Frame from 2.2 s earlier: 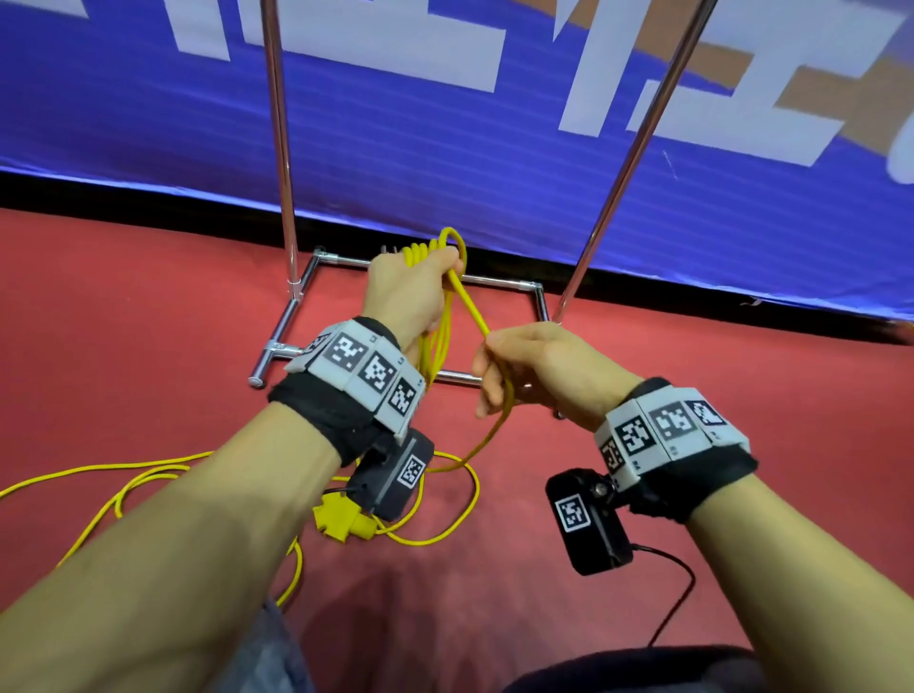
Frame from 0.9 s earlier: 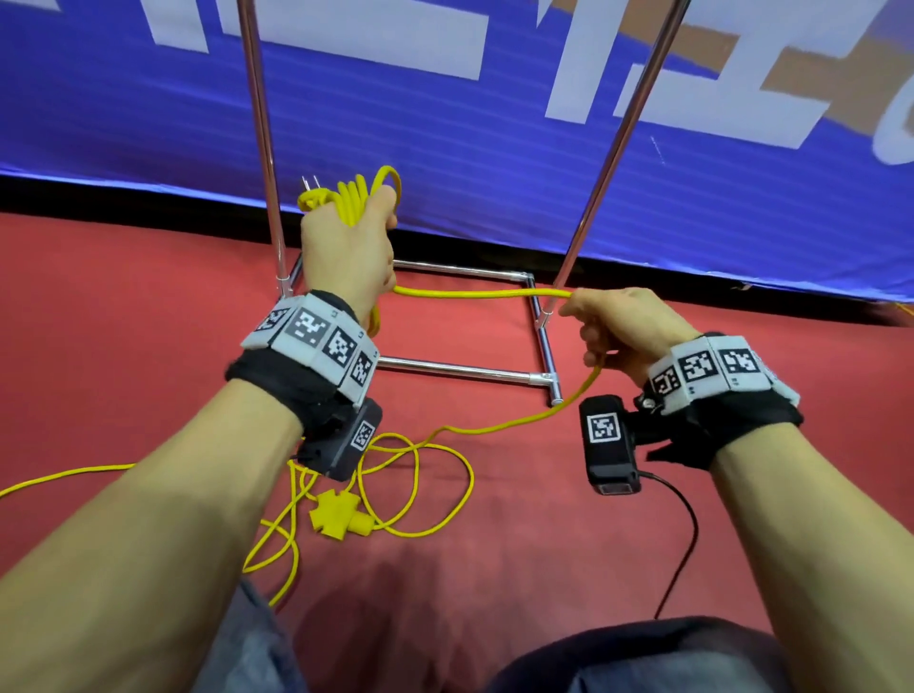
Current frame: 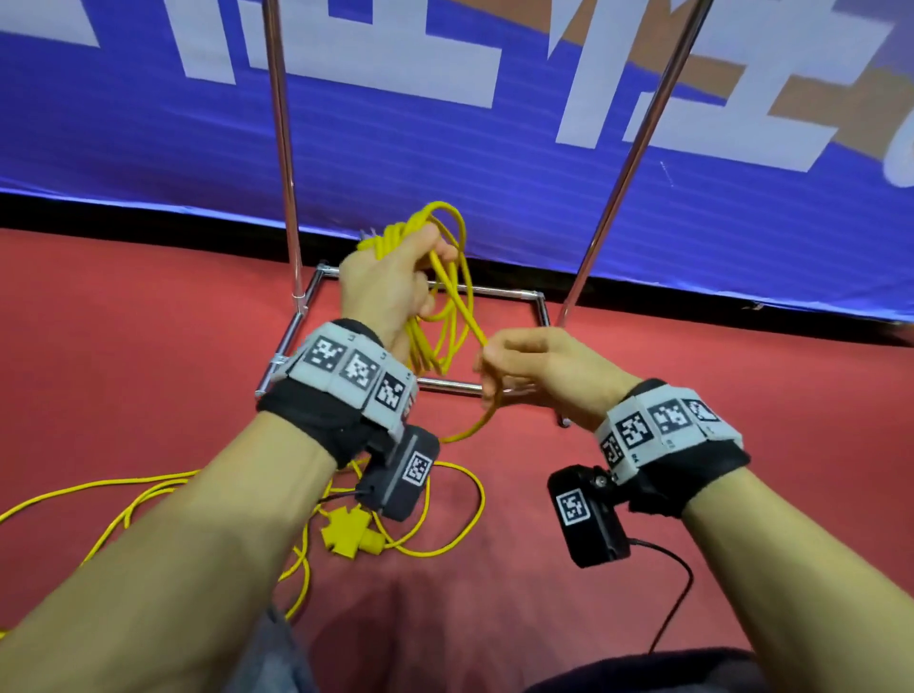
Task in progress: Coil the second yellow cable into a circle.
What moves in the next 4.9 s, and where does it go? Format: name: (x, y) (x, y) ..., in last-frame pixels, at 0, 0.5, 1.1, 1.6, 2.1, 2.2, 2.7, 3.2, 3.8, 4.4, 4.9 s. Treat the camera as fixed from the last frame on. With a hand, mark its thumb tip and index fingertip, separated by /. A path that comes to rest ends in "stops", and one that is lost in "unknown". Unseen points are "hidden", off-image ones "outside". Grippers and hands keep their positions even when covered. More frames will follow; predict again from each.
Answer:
yellow extension cable: (440, 293) (461, 323) (437, 343) (415, 333) (457, 347) (445, 336) (434, 342) (415, 336) (423, 320) (392, 250) (460, 343)
left hand: (436, 236)/(446, 257) (481, 266)/(477, 289) (466, 259)/(463, 285) (422, 248)/(426, 259) (477, 276)/(473, 291) (460, 268)/(459, 277) (458, 267)/(452, 283) (440, 253)/(442, 273) (413, 224)/(406, 246) (422, 248)/(414, 277) (482, 281)/(473, 303)
right hand: (480, 344)/(476, 371) (483, 285)/(470, 311) (493, 311)/(481, 337) (495, 364)/(494, 386) (481, 309)/(474, 355) (485, 338)/(481, 385) (490, 302)/(469, 329) (473, 334)/(465, 368) (503, 359)/(510, 378) (544, 298)/(560, 307) (465, 304)/(458, 347)

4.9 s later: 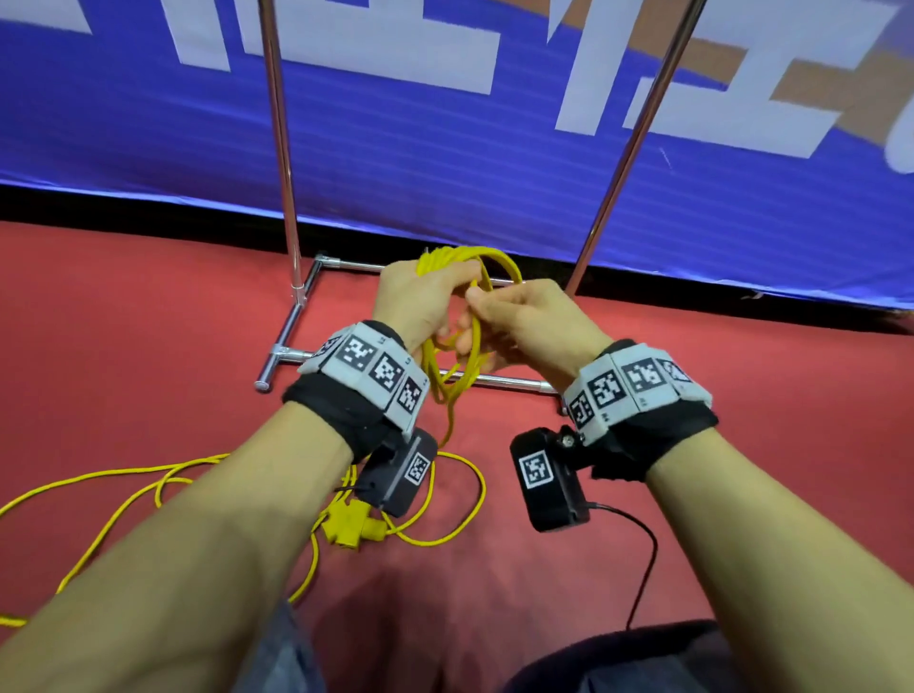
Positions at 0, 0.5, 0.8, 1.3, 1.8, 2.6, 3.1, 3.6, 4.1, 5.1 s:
yellow extension cable: (460, 329) (413, 327) (443, 338) (398, 324) (427, 311) (412, 326) (453, 333) (430, 337) (424, 304) (449, 326)
left hand: (481, 267)/(472, 289) (437, 235)/(443, 263) (464, 266)/(462, 289) (406, 234)/(416, 257) (417, 243)/(426, 257) (424, 258)/(429, 270) (455, 273)/(462, 288) (424, 226)/(442, 265) (426, 222)/(430, 254) (477, 258)/(476, 284)
right hand: (464, 290)/(458, 333) (496, 303)/(484, 322) (456, 296)/(459, 325) (501, 334)/(501, 361) (478, 343)/(480, 373) (493, 350)/(491, 378) (463, 304)/(468, 351) (474, 316)/(469, 351) (492, 385)/(501, 399) (538, 286)/(522, 283)

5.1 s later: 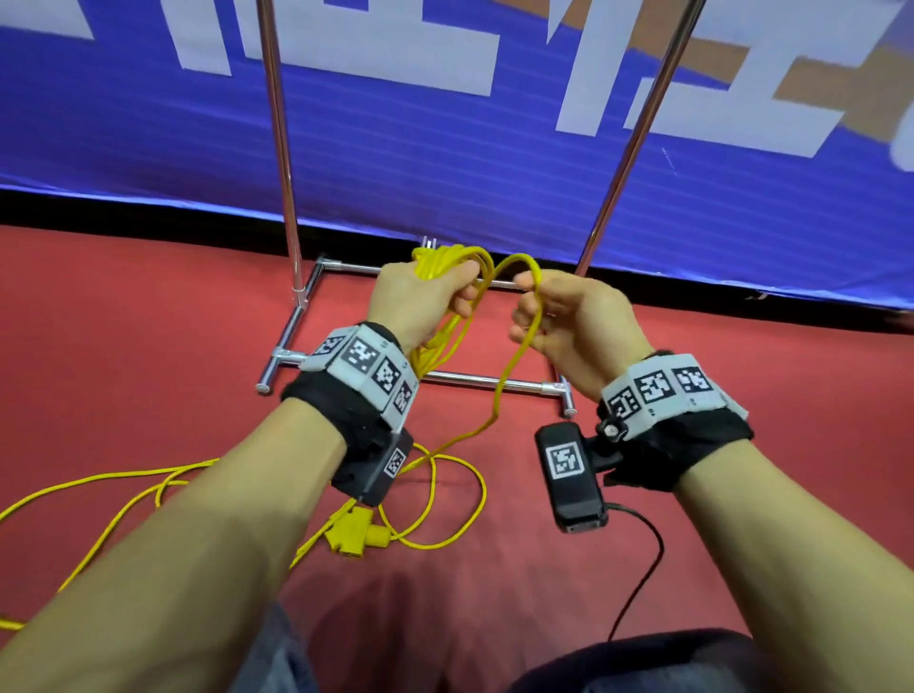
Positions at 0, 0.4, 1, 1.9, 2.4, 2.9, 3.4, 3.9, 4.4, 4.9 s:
yellow extension cable: (446, 329) (459, 321) (460, 336) (454, 324) (443, 325) (422, 313) (429, 305) (420, 311) (403, 326) (472, 373)
left hand: (473, 260)/(472, 287) (474, 251)/(473, 276) (483, 276)/(485, 298) (458, 249)/(468, 272) (455, 241)/(462, 265) (430, 225)/(443, 249) (437, 228)/(447, 252) (412, 205)/(422, 240) (443, 234)/(437, 263) (511, 286)/(501, 325)
right hand: (535, 288)/(518, 285) (476, 317)/(481, 360) (476, 311)/(473, 345) (478, 306)/(484, 357) (472, 321)/(473, 366) (476, 357)/(478, 396) (463, 354)/(463, 393) (515, 360)/(539, 372) (544, 314)/(565, 324) (498, 309)/(492, 329)

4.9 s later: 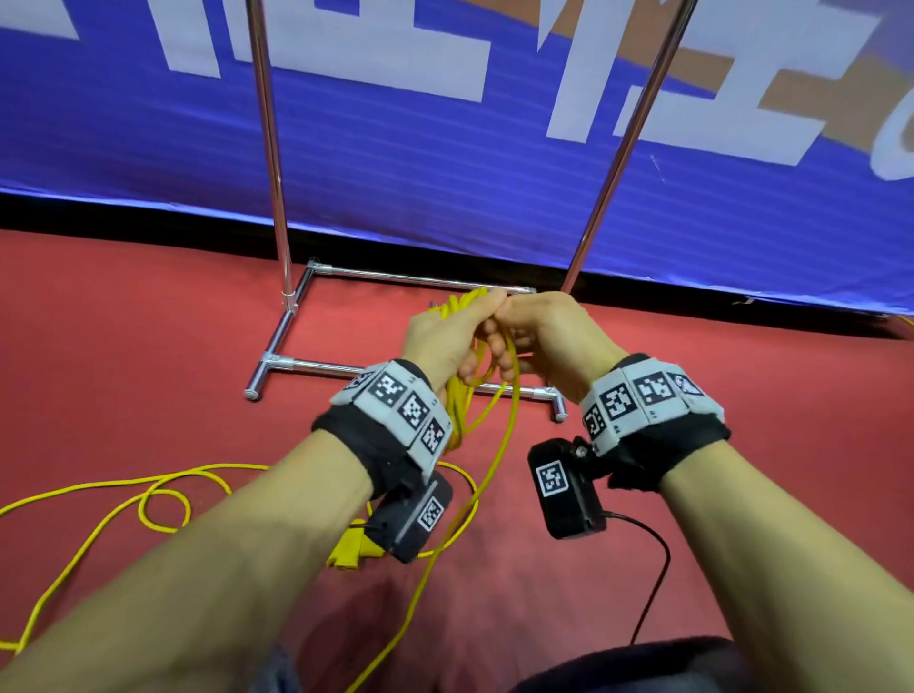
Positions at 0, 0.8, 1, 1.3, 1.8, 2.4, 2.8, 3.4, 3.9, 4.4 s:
yellow extension cable: (464, 379) (474, 376) (431, 311) (436, 332) (427, 329) (435, 338) (452, 354) (438, 340) (422, 316) (409, 336)
left hand: (503, 291)/(493, 330) (499, 301)/(498, 331) (451, 260)/(443, 285) (455, 262)/(454, 292) (451, 261)/(449, 281) (444, 261)/(451, 284) (471, 276)/(469, 304) (435, 243)/(449, 265) (439, 244)/(443, 262) (396, 235)/(395, 256)
right hand: (490, 314)/(485, 334) (490, 324)/(486, 353) (494, 341)/(502, 377) (487, 322)/(487, 357) (496, 348)/(502, 387) (486, 339)/(492, 383) (482, 317)/(477, 356) (478, 337)/(472, 365) (470, 362)/(471, 395) (520, 382)/(524, 398)

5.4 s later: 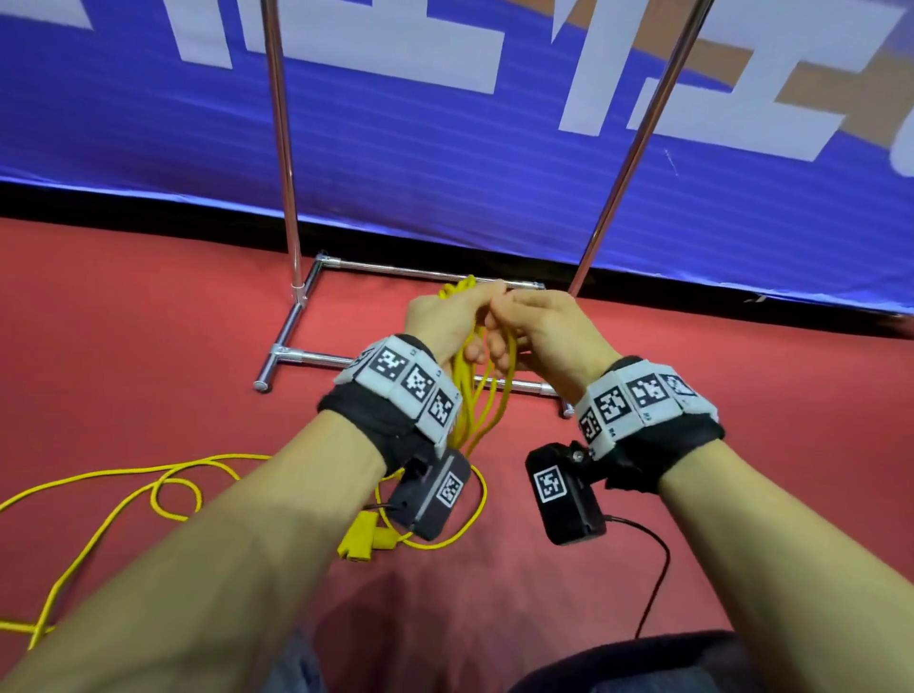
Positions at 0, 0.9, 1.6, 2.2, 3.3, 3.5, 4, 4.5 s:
yellow extension cable: (467, 372) (457, 351) (457, 346) (419, 327) (444, 326) (430, 328) (384, 308) (397, 282)
left hand: (515, 282)/(497, 321) (484, 271)/(484, 295) (487, 270)/(494, 292) (440, 245)/(441, 260) (453, 246)/(459, 267) (426, 230)/(431, 249) (381, 213)/(383, 232) (432, 257)/(411, 266)
right hand: (490, 299)/(490, 326) (479, 305)/(473, 337) (492, 321)/(482, 339) (483, 351)/(487, 382) (478, 344)/(478, 374) (494, 387)/(510, 401) (571, 364)/(586, 381) (582, 311)/(603, 316)

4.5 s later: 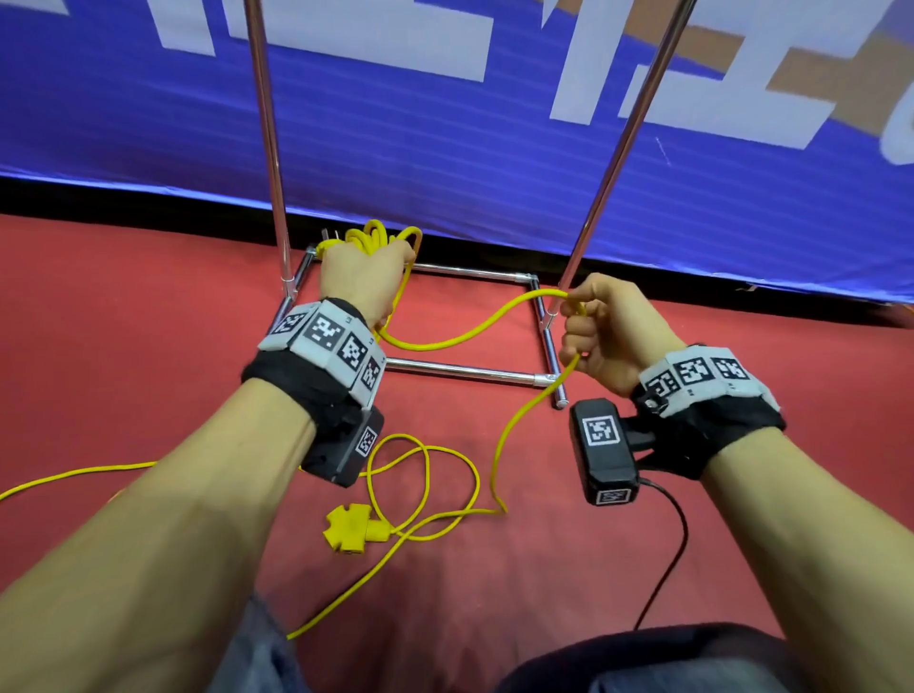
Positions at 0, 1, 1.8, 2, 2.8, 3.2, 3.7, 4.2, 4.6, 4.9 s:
yellow extension cable: (383, 272) (443, 320) (396, 311) (395, 319) (405, 314) (420, 321) (422, 332) (422, 327) (424, 316) (403, 309)
left hand: (418, 246)/(398, 255) (455, 260)/(447, 287) (397, 232)/(397, 244) (403, 217)/(406, 251) (424, 222)/(426, 248) (449, 249)/(447, 271) (460, 253)/(454, 280) (463, 250)/(459, 279) (437, 229)/(436, 246) (406, 221)/(398, 235)
right hand: (570, 299)/(591, 304) (474, 312)/(478, 332) (479, 343)/(482, 379) (473, 331)/(472, 362) (459, 321)/(459, 367) (454, 314)/(452, 366) (449, 309)/(446, 357) (453, 311)/(452, 352) (489, 304)/(465, 374) (493, 325)/(475, 392)

